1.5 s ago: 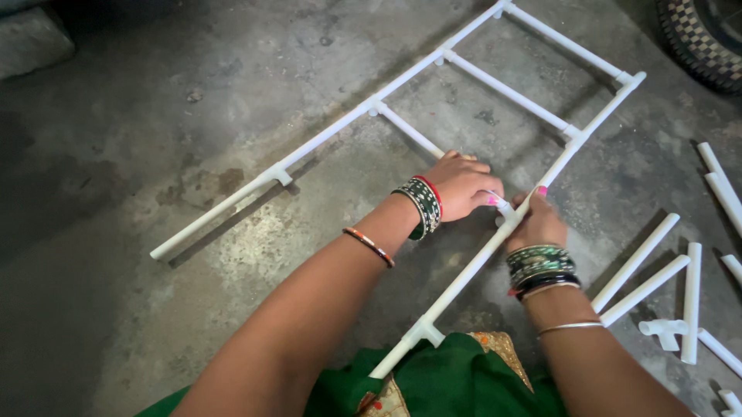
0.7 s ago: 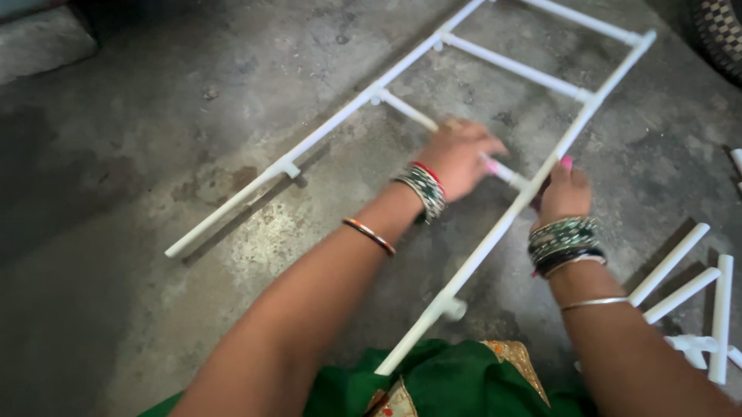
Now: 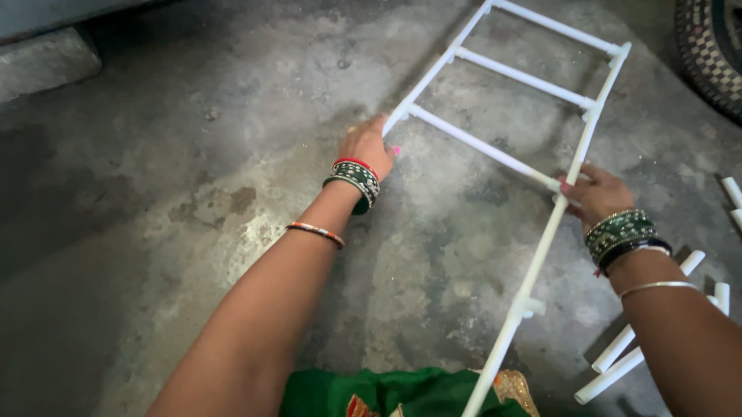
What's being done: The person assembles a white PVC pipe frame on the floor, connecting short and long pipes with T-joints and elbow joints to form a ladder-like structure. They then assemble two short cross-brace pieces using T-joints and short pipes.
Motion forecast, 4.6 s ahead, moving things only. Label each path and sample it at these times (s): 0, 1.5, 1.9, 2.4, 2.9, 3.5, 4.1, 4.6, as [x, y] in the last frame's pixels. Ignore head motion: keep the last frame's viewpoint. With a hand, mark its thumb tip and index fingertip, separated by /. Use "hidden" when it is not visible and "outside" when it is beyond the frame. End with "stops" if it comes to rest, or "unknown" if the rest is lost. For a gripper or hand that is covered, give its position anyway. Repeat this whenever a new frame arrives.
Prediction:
white PVC ladder frame: [485, 148] [477, 137] [477, 144] [492, 124] [500, 108] stops
left hand: [397, 148]/[383, 117] [387, 138]/[394, 105] [378, 188]/[360, 172] [377, 198]/[372, 201] [406, 186]/[386, 174] [398, 175]/[384, 174] stops
right hand: [564, 185]/[571, 166] [564, 164]/[576, 144] [523, 261]/[538, 274] [574, 236]/[563, 242] [598, 220]/[574, 227] [576, 216]/[561, 232] [559, 218]/[575, 237] [579, 218]/[554, 232]

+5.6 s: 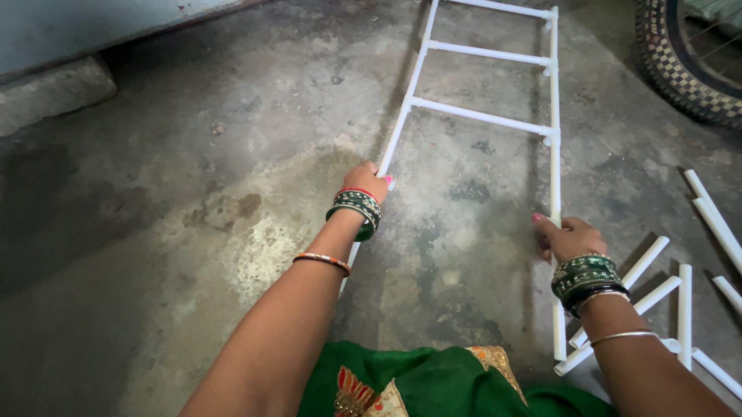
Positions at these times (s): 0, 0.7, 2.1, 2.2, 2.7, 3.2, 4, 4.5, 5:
short white PVC pipe: [628, 281] [628, 281] [447, 214] [447, 219] [458, 224] [460, 223] [470, 218] [476, 221] [483, 216]
left hand: [389, 177]/[377, 174] [403, 184]/[389, 164] [463, 222]/[486, 203] [460, 225]/[488, 206] [475, 230]/[500, 213] [472, 230]/[498, 213] [493, 222]/[503, 220] [393, 190]/[380, 190] [399, 181]/[396, 188]
right hand: [535, 218]/[548, 233] [555, 225]/[582, 233] [585, 236]/[583, 225] [574, 235]/[575, 223] [550, 228]/[554, 214] [552, 225]/[552, 213] [553, 221]/[549, 216] [463, 217]/[460, 198] [423, 211]/[424, 202]

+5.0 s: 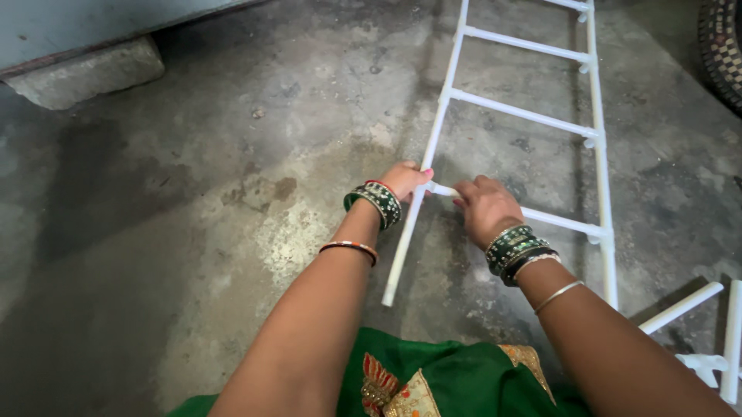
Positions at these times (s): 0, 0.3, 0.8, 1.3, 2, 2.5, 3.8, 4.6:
white PVC ladder frame: [522, 114] [521, 115] [525, 115] [535, 113] [538, 113] [537, 121] [539, 117] [550, 107]
short white PVC pipe: [517, 211] [518, 209] [522, 209] [525, 205] [529, 202] [518, 210] [517, 206] [526, 195]
left hand: [432, 171]/[428, 179] [438, 170]/[433, 178] [429, 164]/[432, 175] [436, 157]/[440, 170] [444, 159]/[445, 173] [448, 167]/[442, 176] [438, 165]/[430, 164] [416, 159]/[423, 161]
right hand: [457, 201]/[458, 192] [462, 199]/[463, 192] [462, 199]/[462, 195] [467, 193]/[468, 188] [470, 190]/[471, 184] [572, 190]/[601, 182] [602, 216]/[589, 225] [616, 227]/[605, 227]

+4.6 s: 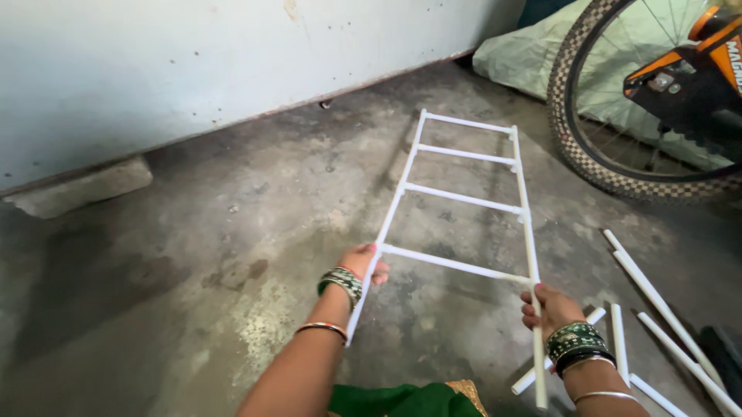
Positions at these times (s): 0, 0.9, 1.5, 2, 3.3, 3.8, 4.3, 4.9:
white PVC ladder frame: [464, 198] [448, 195] [381, 177] [365, 175] [365, 187] stops
short white PVC pipe: [457, 265] [437, 261] [323, 221] [299, 213] [299, 223] stops
black fabric sheets: [721, 359] [721, 359] [721, 359] [721, 359] [721, 359] outside outside outside
left hand: [373, 244]/[379, 245] [364, 251]/[352, 244] [362, 256]/[353, 242] [355, 244]/[357, 229] outside outside outside outside/[663, 401]
right hand: [539, 286]/[531, 288] [516, 280]/[512, 277] [380, 247]/[371, 252] [448, 256]/[441, 256] outside outside outside outside

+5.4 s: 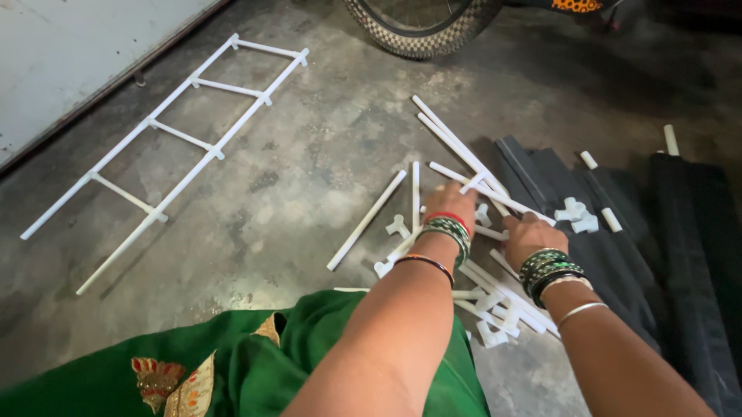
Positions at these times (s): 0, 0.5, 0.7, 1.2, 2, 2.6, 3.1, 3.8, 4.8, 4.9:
short white PVC pipe: [477, 229] [501, 222] [501, 185] [372, 149] [271, 198] [265, 209] [257, 218] [269, 220] [292, 220] [295, 221]
white plastic pipe connector: hidden [540, 210] [557, 178] [480, 111] [329, 174] [322, 183] [323, 197] [326, 201] [355, 200] [364, 198]
white PVC pipe: [431, 222] [427, 200] stops
left hand: [462, 213]/[467, 199] [494, 234]/[502, 225] [498, 194]/[508, 182] [381, 155]/[386, 136] [266, 199]/[270, 182] [260, 205]/[267, 196] [255, 216]/[266, 214] [269, 219]/[276, 218] [275, 228]/[274, 225] [270, 232]/[271, 231]
right hand: [510, 239]/[505, 223] [521, 221]/[526, 222] [559, 157]/[545, 170] [501, 67]/[468, 99] [318, 157]/[310, 165] [297, 170]/[291, 181] [298, 185]/[301, 197] [298, 187]/[295, 203] [334, 191]/[338, 201] [346, 185]/[349, 192]

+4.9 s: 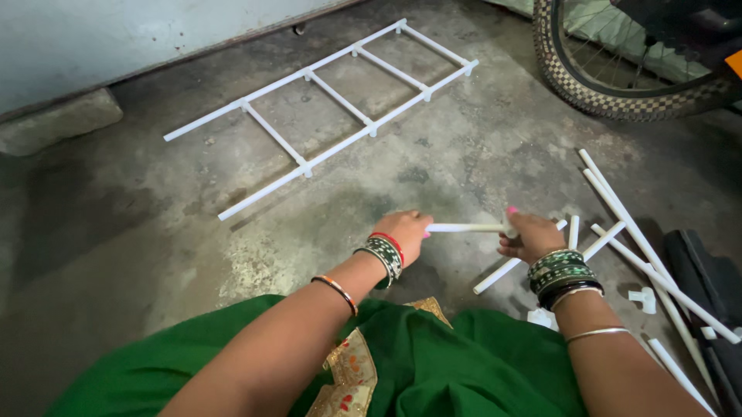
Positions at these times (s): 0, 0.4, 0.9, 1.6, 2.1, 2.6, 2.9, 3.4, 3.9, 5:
short white PVC pipe: [446, 228] [433, 211] [442, 219] [441, 219] [441, 219] [441, 219] [441, 219] hidden hidden hidden
white plastic pipe connector: [510, 227] [480, 188] [488, 197] [481, 196] [481, 196] [481, 196] [481, 196] hidden hidden hidden
short white PVC pipe: [573, 240] [573, 240] [573, 240] [573, 240] [573, 240] [567, 238] [597, 191] [580, 193] [550, 191] [556, 180]
white plastic pipe connector: [559, 279] [559, 279] [559, 279] [559, 279] [559, 279] [514, 248] [489, 228] [472, 199] [471, 202] [477, 200]
white PVC pipe: [589, 251] [589, 251] [589, 251] [589, 251] [565, 248] [577, 228] stops
left hand: [425, 232]/[425, 230] [416, 224]/[419, 217] [427, 225]/[426, 220] [535, 279]/[541, 264] [545, 272]/[548, 271] [519, 257]/[522, 244] [495, 238]/[496, 226] [466, 196]/[467, 197] [456, 193]/[454, 189] [473, 188]/[471, 200]
right hand: [512, 211]/[506, 218] [541, 217]/[535, 221] [515, 224]/[509, 231] [607, 302]/[613, 300] [551, 286]/[572, 278] [547, 264]/[570, 278] [557, 213]/[556, 219] [523, 201]/[520, 202] [493, 203]/[492, 197] [503, 189]/[503, 186]

